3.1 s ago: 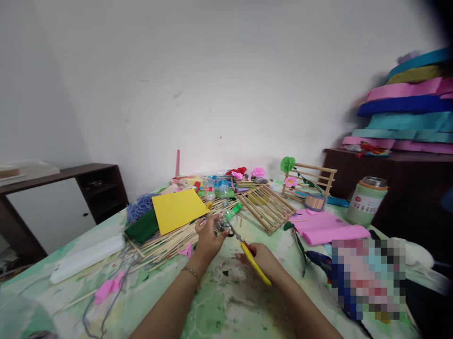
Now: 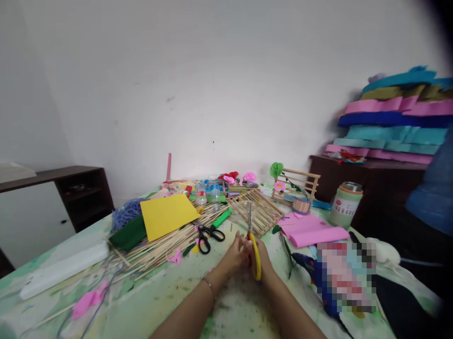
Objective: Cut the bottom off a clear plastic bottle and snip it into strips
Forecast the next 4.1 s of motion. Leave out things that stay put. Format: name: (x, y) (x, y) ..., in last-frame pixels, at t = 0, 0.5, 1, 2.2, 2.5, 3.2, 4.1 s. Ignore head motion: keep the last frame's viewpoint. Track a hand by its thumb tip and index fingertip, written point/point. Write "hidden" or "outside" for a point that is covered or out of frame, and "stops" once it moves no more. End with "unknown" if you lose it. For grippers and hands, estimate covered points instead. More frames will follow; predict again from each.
yellow and red handled scissors: (253, 242) (241, 247) (244, 247) (246, 248) (244, 246) (240, 251) (245, 260)
clear plastic bottle: (246, 213) (222, 224) (222, 223) (221, 224) (223, 223) (216, 223) (229, 232)
left hand: (250, 242)/(245, 232) (230, 231)/(216, 213) (229, 233)/(221, 214) (224, 232)/(221, 218) (222, 230)/(219, 216) (213, 216)/(216, 219) (236, 234)/(234, 245)
right hand: (241, 237)/(245, 247) (232, 249)/(239, 251) (235, 244)/(234, 256) (236, 256)/(248, 261) (236, 251)/(241, 252) (245, 249)/(246, 247) (238, 241)/(239, 237)

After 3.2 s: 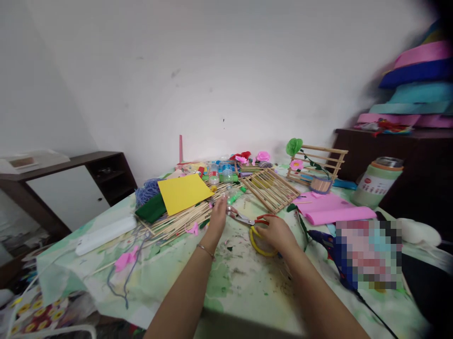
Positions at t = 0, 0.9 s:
yellow and red handled scissors: (253, 226) (259, 234)
clear plastic bottle: (229, 200) (242, 208)
left hand: (226, 193)/(229, 196) (249, 210)/(248, 220)
right hand: (259, 225)/(259, 223) (251, 217)/(252, 214)

